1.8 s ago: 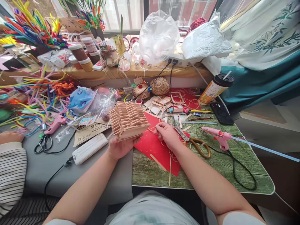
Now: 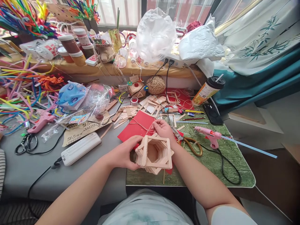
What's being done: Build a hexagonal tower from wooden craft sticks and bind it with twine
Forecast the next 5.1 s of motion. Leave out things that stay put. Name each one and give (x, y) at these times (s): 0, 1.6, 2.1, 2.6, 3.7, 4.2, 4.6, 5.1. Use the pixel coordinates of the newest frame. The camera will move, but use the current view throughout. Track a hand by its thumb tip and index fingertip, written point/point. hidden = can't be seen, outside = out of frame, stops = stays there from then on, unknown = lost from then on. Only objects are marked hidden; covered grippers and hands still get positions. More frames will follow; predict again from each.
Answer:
wooden craft stick tower: (155, 154) (144, 135) stops
length of twine: (153, 127) (166, 141) (162, 143) (160, 143) (160, 144) (161, 142) (163, 142) (165, 143)
left hand: (138, 166)/(148, 140) (134, 146)/(141, 129) (134, 148)/(140, 126) (135, 150)/(139, 125) (134, 146)/(137, 124) stops
right hand: (152, 121)/(154, 124) (136, 113)/(140, 114) (137, 118)/(139, 119) (135, 121)/(138, 122) (147, 126)/(145, 129) (157, 127)/(156, 128) (157, 125)/(157, 126) (157, 128)/(157, 129)

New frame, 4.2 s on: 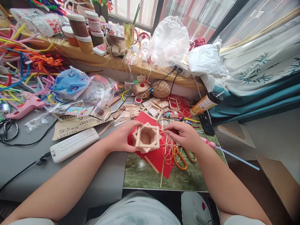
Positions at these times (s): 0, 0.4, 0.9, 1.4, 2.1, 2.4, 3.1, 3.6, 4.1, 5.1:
length of twine: (168, 146) (167, 146) (168, 147) (168, 149) (168, 146) (165, 138) (165, 144) (166, 145) (164, 143) (167, 144)
left hand: (137, 148)/(143, 125) (137, 148)/(144, 127) (138, 148)/(144, 126) (136, 147)/(144, 126) (136, 148)/(143, 127) (136, 148)/(142, 126) (136, 148)/(142, 126) (135, 150)/(142, 125) (140, 137)/(142, 125) (137, 151)/(141, 123)
right hand: (166, 132)/(163, 132) (163, 129)/(162, 130) (161, 131)/(160, 132) (160, 132)/(158, 132) (169, 134)/(166, 134) (154, 155)/(148, 154) (144, 162)/(136, 158) (144, 161)/(136, 157) (144, 161)/(135, 157) (149, 165)/(141, 161)

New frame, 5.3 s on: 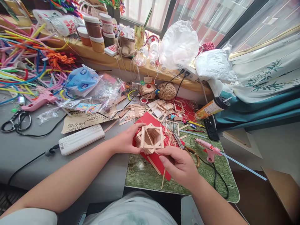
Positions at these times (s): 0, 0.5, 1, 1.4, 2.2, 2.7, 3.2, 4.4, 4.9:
length of twine: (170, 141) (170, 148) (171, 152) (171, 151) (173, 154) (173, 153) (172, 149) (177, 159) (177, 161)
left hand: (140, 149)/(147, 125) (141, 150)/(148, 127) (140, 149)/(149, 126) (140, 149)/(149, 126) (140, 148)/(149, 125) (139, 148)/(149, 126) (139, 148)/(149, 126) (142, 144)/(154, 129) (142, 146)/(154, 130)
right hand: (161, 158)/(154, 154) (176, 128)/(175, 130) (157, 132)/(155, 124) (159, 127)/(156, 128) (166, 130)/(164, 130) (166, 130)/(165, 131) (166, 129)/(165, 130) (164, 134)/(163, 135) (165, 135)/(163, 136)

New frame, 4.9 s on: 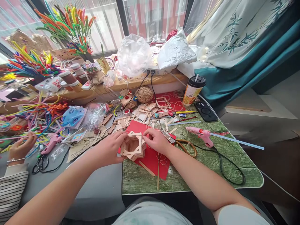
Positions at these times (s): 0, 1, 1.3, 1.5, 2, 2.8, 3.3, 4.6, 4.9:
wooden craft stick tower: (133, 146) (132, 145) (132, 145) (133, 145) (130, 146) (127, 143) (119, 141) (144, 177) (142, 163)
length of twine: (161, 158) (161, 157) (160, 157) (161, 155) (161, 157) (158, 153) (160, 155) (152, 133) (158, 146)
left hand: (122, 155)/(130, 137) (126, 156)/(129, 138) (126, 155)/(129, 137) (126, 155)/(128, 138) (122, 156)/(123, 138) (123, 155)/(117, 136) (115, 145)/(118, 130) (137, 166)/(144, 139) (129, 169)/(143, 151)
right hand: (143, 138)/(143, 139) (142, 136)/(143, 138) (144, 134)/(144, 135) (145, 134)/(145, 136) (143, 136)/(142, 137) (147, 133)/(145, 133) (142, 138)/(141, 139) (144, 156)/(144, 155) (140, 149)/(138, 149)

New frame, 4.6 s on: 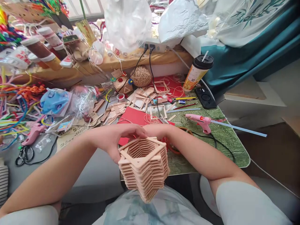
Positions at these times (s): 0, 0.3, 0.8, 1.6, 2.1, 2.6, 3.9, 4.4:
wooden craft stick tower: (144, 167) (141, 153) (130, 141) (130, 141) (130, 142) (130, 142) (130, 142) (127, 144)
length of twine: (151, 120) (157, 134) (148, 133) (143, 136) (141, 142) (145, 144) (143, 145) (141, 146)
left hand: (136, 156)/(143, 127) (127, 159)/(142, 141) (124, 151)/(130, 132) (125, 153)/(128, 127) (125, 153)/(130, 129) (126, 154)/(129, 129) (125, 154)/(129, 125) (123, 157)/(129, 128)
right hand: (142, 145)/(143, 143) (137, 137)/(136, 137) (125, 127)/(128, 126) (128, 124)/(124, 126) (131, 129)/(128, 129) (133, 132)/(130, 129) (133, 131)/(130, 131) (131, 132)/(126, 133)

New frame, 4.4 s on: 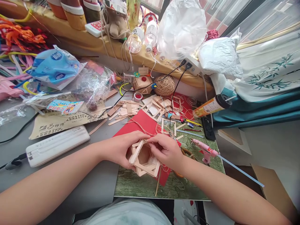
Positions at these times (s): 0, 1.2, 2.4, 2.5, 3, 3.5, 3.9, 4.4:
wooden craft stick tower: (144, 157) (147, 158) (145, 151) (146, 150) (144, 134) (142, 134) stops
length of twine: (164, 166) (165, 162) (170, 157) (171, 158) (170, 156) (166, 157) (165, 158) (167, 159)
left hand: (135, 171)/(151, 139) (133, 169)/(147, 144) (134, 161)/(145, 134) (134, 160)/(145, 132) (133, 145)/(138, 119) (135, 146)/(138, 120) stops
right hand: (152, 144)/(147, 143) (157, 146)/(155, 147) (166, 144)/(164, 143) (166, 143)/(165, 142) (158, 124)/(157, 124) (156, 123)/(155, 125) (156, 125)/(155, 126) (157, 125)/(155, 127)

